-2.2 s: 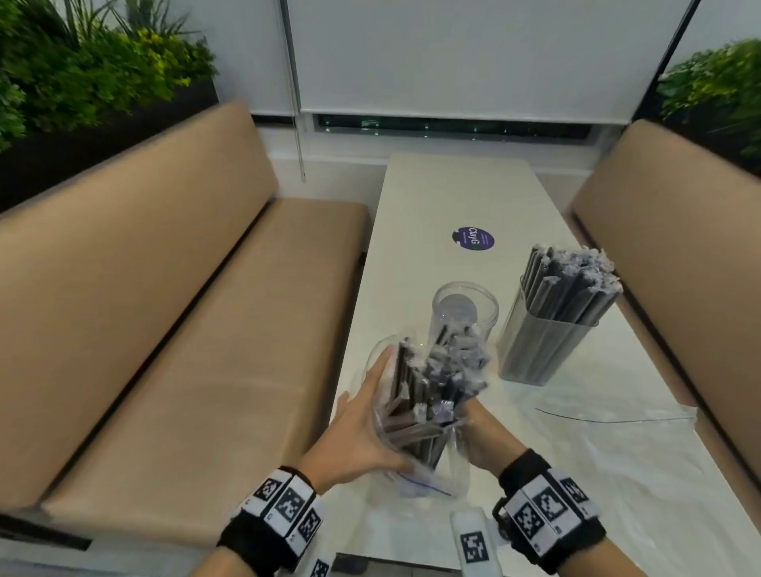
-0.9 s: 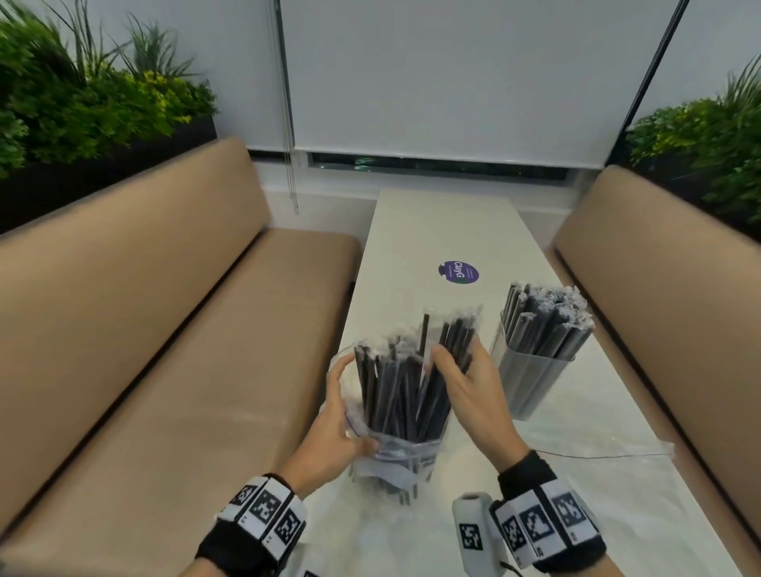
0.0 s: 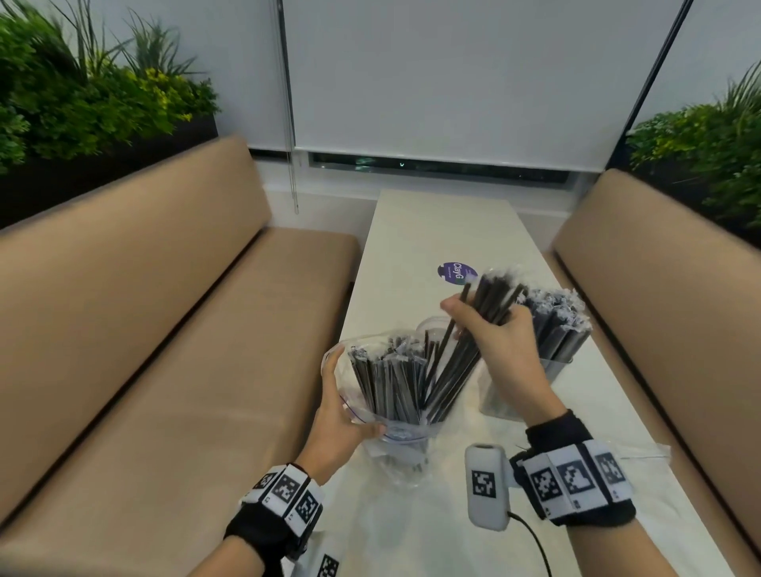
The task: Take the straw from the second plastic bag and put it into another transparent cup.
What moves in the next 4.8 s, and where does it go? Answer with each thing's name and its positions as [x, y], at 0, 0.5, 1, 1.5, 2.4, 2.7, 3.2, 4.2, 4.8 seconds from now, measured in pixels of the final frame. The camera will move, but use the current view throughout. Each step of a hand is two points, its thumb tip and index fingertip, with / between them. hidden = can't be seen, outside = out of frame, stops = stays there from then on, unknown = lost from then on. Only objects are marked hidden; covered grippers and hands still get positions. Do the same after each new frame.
clear zip plastic bag: [392, 419] [378, 412] [373, 415] [373, 412] [381, 419] [379, 420] [387, 436] [362, 430] [366, 429]
bunch of wrapped black straws: [467, 345] [583, 182] [459, 314] [445, 340] stops
bunch of wrapped black straws: [404, 381] [390, 381] [381, 383] [384, 380] [449, 355] [472, 337] [455, 373] [458, 299] [449, 336]
bunch of wrapped black straws: [390, 385] [375, 384] [363, 389] [366, 386] [388, 388] [388, 389] [390, 395] [369, 402] [374, 399]
bunch of wrapped black straws: [372, 390] [357, 388] [346, 393] [349, 390] [367, 395] [364, 396] [366, 402] [343, 413] [348, 409]
left hand: [385, 432]/[353, 346] [368, 428]/[331, 346] [364, 435]/[315, 355] [368, 434]/[320, 350] [391, 436]/[343, 349] [379, 439]/[336, 353] [381, 448]/[337, 361] [356, 450]/[305, 372] [358, 449]/[309, 370]
right hand: [448, 302]/[447, 304] [591, 115]/[606, 128] [456, 275]/[471, 276] [456, 268]/[466, 252] [443, 310]/[437, 318] [477, 275]/[470, 282] [437, 344]/[437, 351] [454, 253]/[464, 250] [485, 265]/[474, 246]

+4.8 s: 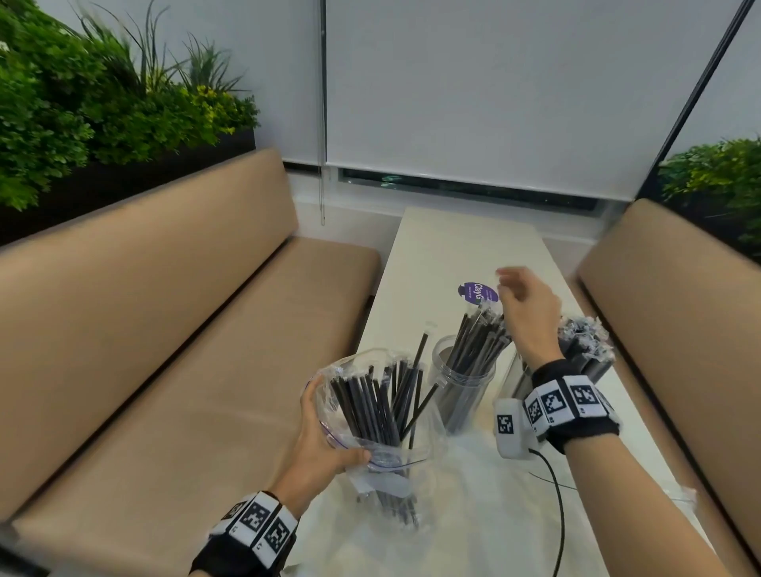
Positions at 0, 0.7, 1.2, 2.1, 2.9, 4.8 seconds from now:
clear zip plastic bag: [380, 440] [381, 453] [387, 438] [388, 445] [390, 442] [429, 499]
bunch of wrapped black straws: [390, 410] [396, 413] [449, 374] [481, 316] [469, 344] [466, 352]
bunch of wrapped black straws: [364, 419] [367, 420] [377, 420] [379, 439] [380, 442] hidden
left hand: [371, 459]/[330, 377] [387, 463]/[345, 370] [390, 451]/[347, 362] [383, 455]/[338, 372] [381, 461]/[338, 374] unknown
right hand: [508, 287]/[498, 268] [372, 415]/[387, 390] [448, 328]/[435, 352] [477, 281]/[482, 280] [462, 324]/[458, 316] unknown

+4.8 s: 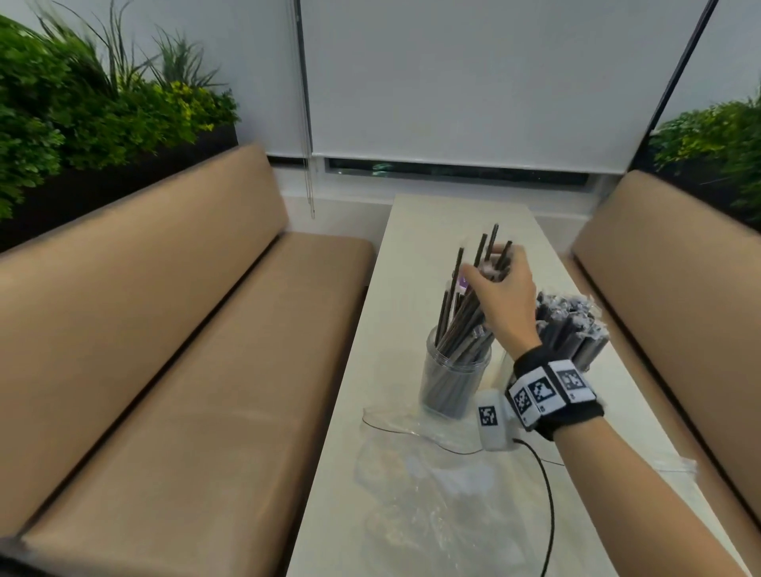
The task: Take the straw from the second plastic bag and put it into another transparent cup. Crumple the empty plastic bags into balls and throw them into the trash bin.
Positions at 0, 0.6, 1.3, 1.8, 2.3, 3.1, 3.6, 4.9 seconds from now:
clear zip plastic bag: [438, 494] [438, 494] [438, 494] [438, 494] [438, 494] [438, 494] [438, 494] [452, 505]
clear zip plastic bag: [678, 478] [678, 478] [678, 478] [678, 478] [678, 478] outside hidden [545, 498]

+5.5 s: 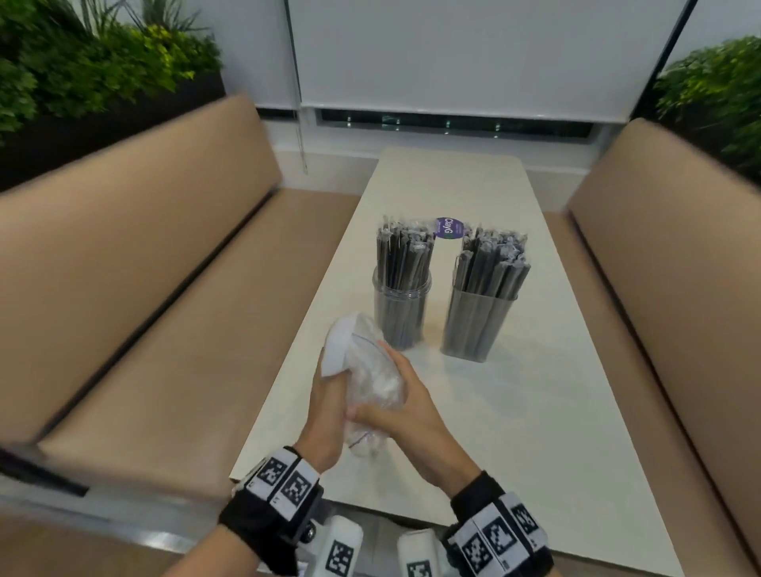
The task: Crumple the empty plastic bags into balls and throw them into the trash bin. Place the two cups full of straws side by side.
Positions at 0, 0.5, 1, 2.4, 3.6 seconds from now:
round transparent cup: [401, 310] [401, 310] [401, 310] [401, 310] [413, 256]
square transparent cup of straws: [476, 324] [476, 324] [476, 324] [476, 324] [474, 260]
bunch of wrapped black straws: [403, 271] [403, 271] [403, 271] [403, 271] [417, 217]
bunch of wrapped black straws: [403, 271] [403, 271] [403, 271] [403, 271] [417, 217]
bunch of wrapped black straws: [403, 271] [403, 271] [403, 271] [403, 271] [417, 217]
bunch of wrapped black straws: [403, 271] [403, 271] [403, 271] [403, 271] [417, 217]

